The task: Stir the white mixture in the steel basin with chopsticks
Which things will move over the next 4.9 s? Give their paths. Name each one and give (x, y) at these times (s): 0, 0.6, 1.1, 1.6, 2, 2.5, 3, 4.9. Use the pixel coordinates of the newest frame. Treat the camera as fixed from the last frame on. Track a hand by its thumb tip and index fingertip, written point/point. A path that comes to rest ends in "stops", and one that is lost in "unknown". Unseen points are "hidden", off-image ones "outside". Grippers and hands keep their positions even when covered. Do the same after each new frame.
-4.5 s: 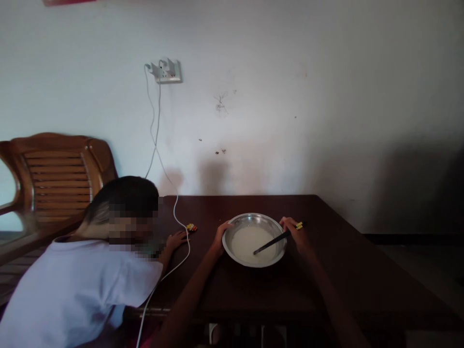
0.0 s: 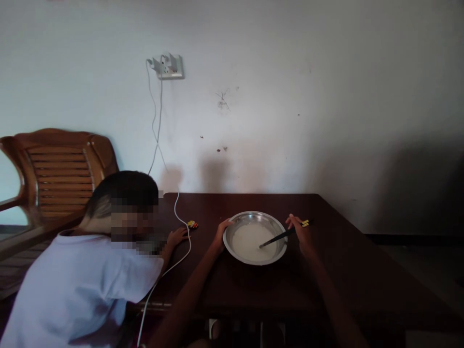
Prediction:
black chopsticks with yellow bands: (286, 234) (286, 233) (284, 229) (273, 232) (278, 237) (286, 233) (288, 232) (286, 229)
right hand: (290, 212)/(288, 226) (289, 213)/(290, 228) (288, 214)/(287, 225) (274, 221)/(275, 229) (280, 219)/(281, 231) (287, 214)/(289, 227) (289, 213)/(290, 226) (285, 215)/(287, 226)

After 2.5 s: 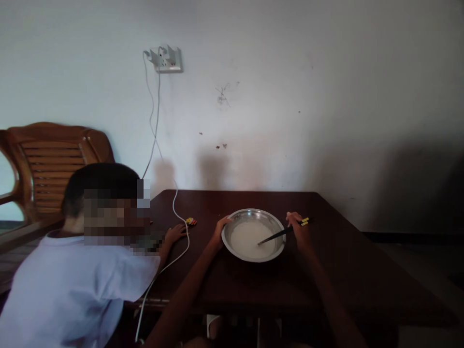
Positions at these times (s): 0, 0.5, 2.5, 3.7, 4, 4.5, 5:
black chopsticks with yellow bands: (284, 231) (286, 230) (285, 227) (276, 236) (286, 228) stops
right hand: (287, 212)/(287, 225) (289, 211)/(289, 224) (284, 213)/(286, 224) (277, 219)/(280, 231) (286, 213)/(287, 225) stops

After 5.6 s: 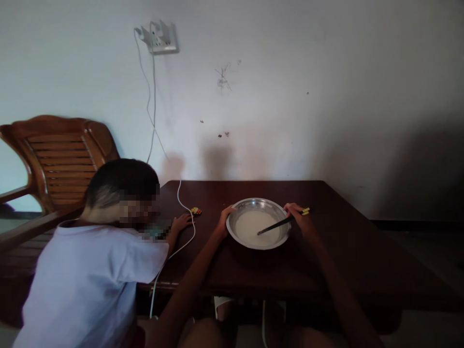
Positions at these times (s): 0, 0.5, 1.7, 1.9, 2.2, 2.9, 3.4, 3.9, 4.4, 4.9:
black chopsticks with yellow bands: (285, 221) (282, 223) (274, 219) (287, 219) (281, 217) (281, 223) (275, 223) (278, 218) (288, 214) (291, 215)
right hand: (286, 204)/(287, 216) (284, 205)/(286, 218) (276, 209)/(276, 218) (286, 205)/(287, 217) (281, 207)/(282, 215) (282, 207)/(284, 218) (278, 209)/(280, 218) (281, 207)/(282, 216) (287, 203)/(288, 213) (290, 202)/(292, 214)

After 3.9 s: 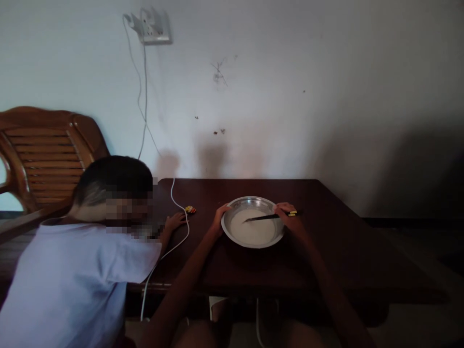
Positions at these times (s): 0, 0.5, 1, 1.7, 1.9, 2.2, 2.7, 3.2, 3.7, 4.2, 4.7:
black chopsticks with yellow bands: (273, 217) (284, 212) (287, 213) (271, 219) (284, 212) (271, 216) (275, 215) (279, 213) stops
right hand: (276, 205)/(277, 214) (282, 202)/(283, 211) (286, 200)/(287, 212) (273, 207)/(275, 215) (283, 202)/(284, 211) (274, 206)/(276, 213) (277, 205)/(278, 212) stops

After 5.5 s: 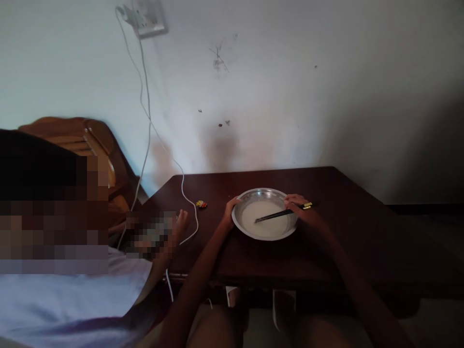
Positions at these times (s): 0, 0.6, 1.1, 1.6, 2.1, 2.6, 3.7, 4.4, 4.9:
black chopsticks with yellow bands: (285, 213) (284, 210) (282, 213) (284, 214) (287, 213) (287, 213) (283, 214) (290, 207) (297, 204)
right hand: (286, 200)/(288, 209) (284, 200)/(285, 207) (284, 202)/(286, 210) (285, 201)/(287, 209) (287, 201)/(290, 208) (287, 201)/(288, 210) (284, 203)/(284, 211) (291, 196)/(291, 206) (296, 193)/(295, 204)

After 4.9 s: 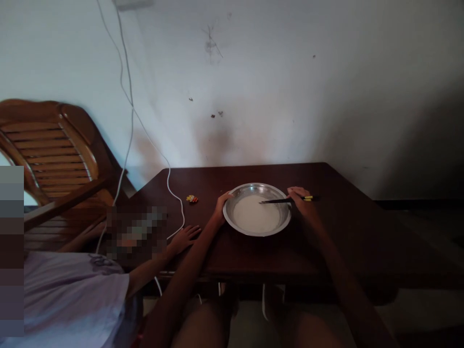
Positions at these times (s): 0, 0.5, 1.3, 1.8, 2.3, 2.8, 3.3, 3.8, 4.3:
black chopsticks with yellow bands: (289, 200) (286, 201) (294, 204) (290, 201) (280, 204) (284, 211) (293, 201) (280, 204) (277, 210)
right hand: (287, 190)/(286, 200) (284, 191)/(283, 199) (292, 190)/(293, 202) (289, 191)/(288, 199) (276, 197)/(276, 201) (282, 199)/(284, 207) (291, 194)/(291, 198) (277, 197)/(279, 202) (274, 201)/(276, 207)

